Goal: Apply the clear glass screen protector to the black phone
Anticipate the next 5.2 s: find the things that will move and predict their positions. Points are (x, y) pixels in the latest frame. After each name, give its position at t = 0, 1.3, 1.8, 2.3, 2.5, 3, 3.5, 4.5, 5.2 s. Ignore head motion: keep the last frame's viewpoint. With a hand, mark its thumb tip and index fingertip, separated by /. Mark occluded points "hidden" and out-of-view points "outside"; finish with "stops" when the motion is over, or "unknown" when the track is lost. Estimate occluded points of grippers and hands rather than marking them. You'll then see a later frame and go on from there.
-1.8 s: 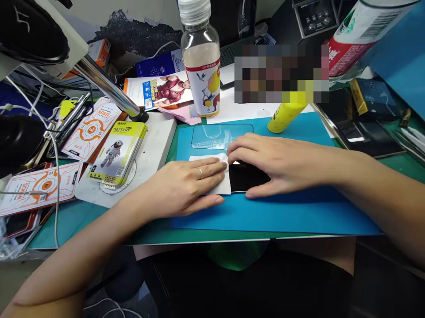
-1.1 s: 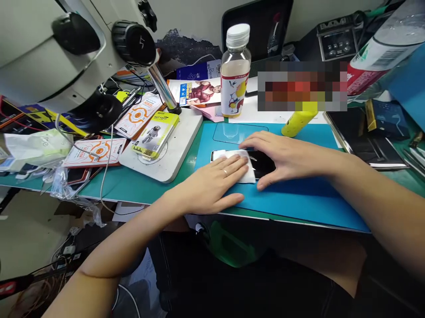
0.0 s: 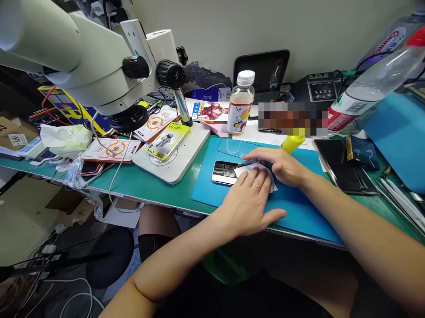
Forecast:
white cleaning wipe: (256, 175) (244, 177) (245, 175) (226, 172) (218, 172) (252, 176) (226, 172) (216, 177) (252, 177)
left hand: (286, 212)/(268, 175) (253, 208)/(257, 178) (255, 209)/(256, 177) (231, 195)/(235, 170) (225, 195)/(227, 171) (265, 212)/(262, 176) (241, 209)/(236, 172) (235, 217)/(224, 176) (284, 224)/(272, 177)
right hand: (273, 166)/(239, 161) (248, 197)/(248, 163) (249, 194)/(248, 162) (250, 195)/(248, 161) (249, 193)/(249, 161) (250, 192)/(250, 160) (250, 192)/(249, 160) (248, 194)/(250, 155) (249, 194)/(252, 154)

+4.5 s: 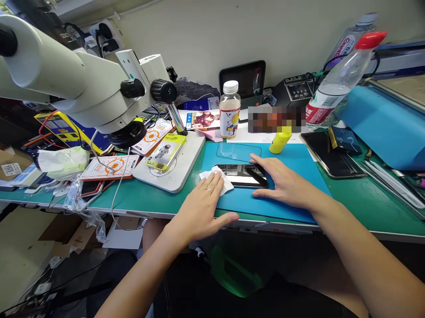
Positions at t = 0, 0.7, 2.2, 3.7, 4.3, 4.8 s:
white cleaning wipe: (217, 179) (251, 174) (243, 183) (213, 175) (231, 184) (262, 174)
left hand: (241, 215)/(225, 177) (287, 214)/(269, 172) (275, 230)/(253, 183) (225, 197)/(218, 173) (253, 222)/(244, 186) (273, 199)/(284, 187)
right hand: (250, 191)/(246, 154) (251, 191)/(247, 153) (261, 193)/(253, 148) (269, 179)/(251, 153) (256, 189)/(250, 152) (284, 174)/(258, 146)

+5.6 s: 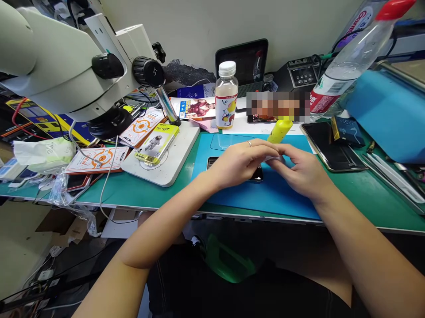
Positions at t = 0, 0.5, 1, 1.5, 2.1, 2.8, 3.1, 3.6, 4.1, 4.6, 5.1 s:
clear glass screen protector: (229, 141) (229, 141) (229, 141) (233, 139) (234, 137) (233, 137) (232, 138) (234, 138) (242, 142) (245, 143) (259, 143)
left hand: (261, 152)/(276, 157) (222, 153)/(228, 129) (221, 151)/(227, 132) (222, 148)/(227, 130) (226, 143)/(228, 141) (225, 146)/(230, 127) (225, 150)/(229, 130) (225, 151)/(229, 131) (231, 155)/(240, 135) (232, 157)/(246, 123) (244, 153)/(259, 140)
right hand: (267, 159)/(262, 153) (285, 147)/(275, 143) (285, 145)/(277, 141) (282, 146)/(273, 143) (279, 147)/(272, 142) (278, 147)/(272, 143) (278, 147)/(271, 144) (276, 147)/(272, 142) (271, 150)/(273, 129) (263, 157)/(272, 140) (296, 139)/(281, 142)

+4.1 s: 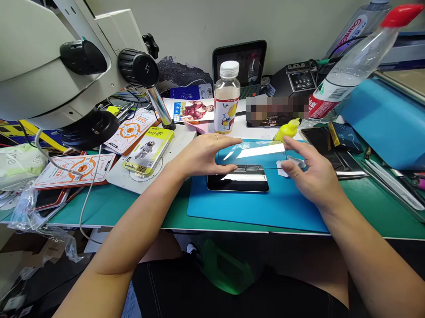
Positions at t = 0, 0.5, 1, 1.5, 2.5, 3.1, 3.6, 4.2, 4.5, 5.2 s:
clear glass screen protector: (252, 155) (257, 158) (268, 154) (262, 160) (249, 173) (252, 161) (244, 174) (239, 177) stops
left hand: (233, 165)/(243, 143) (237, 169)/(252, 131) (252, 166)/(271, 153) (242, 143)/(237, 127) (230, 156)/(233, 179) (236, 176)/(242, 152) (230, 188)/(238, 155) (214, 194)/(217, 162) (213, 191)/(215, 165) (215, 190)/(216, 167)
right hand: (278, 160)/(277, 136) (270, 169)/(276, 148) (307, 151)/(285, 150) (271, 177)/(283, 143) (256, 186)/(276, 161) (281, 183)/(277, 146) (259, 185)/(258, 153) (254, 187)/(251, 161) (253, 189)/(249, 163) (252, 190)/(247, 167)

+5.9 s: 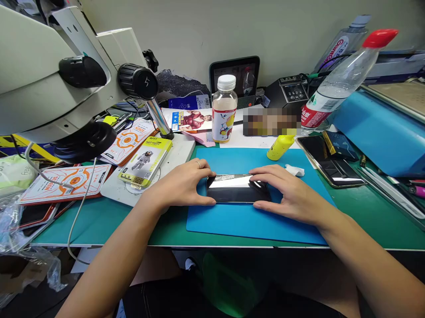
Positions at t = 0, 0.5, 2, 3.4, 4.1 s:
left hand: (216, 202)/(215, 178) (215, 203)/(215, 178) (211, 188)/(215, 177) (215, 193)/(215, 181) (215, 193)/(216, 180)

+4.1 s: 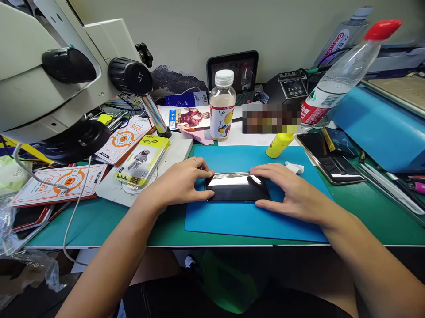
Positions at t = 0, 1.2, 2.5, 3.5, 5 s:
left hand: (213, 191)/(214, 178) (213, 192)/(214, 178) (214, 197)/(215, 175) (215, 200)/(215, 175) (216, 202)/(214, 177)

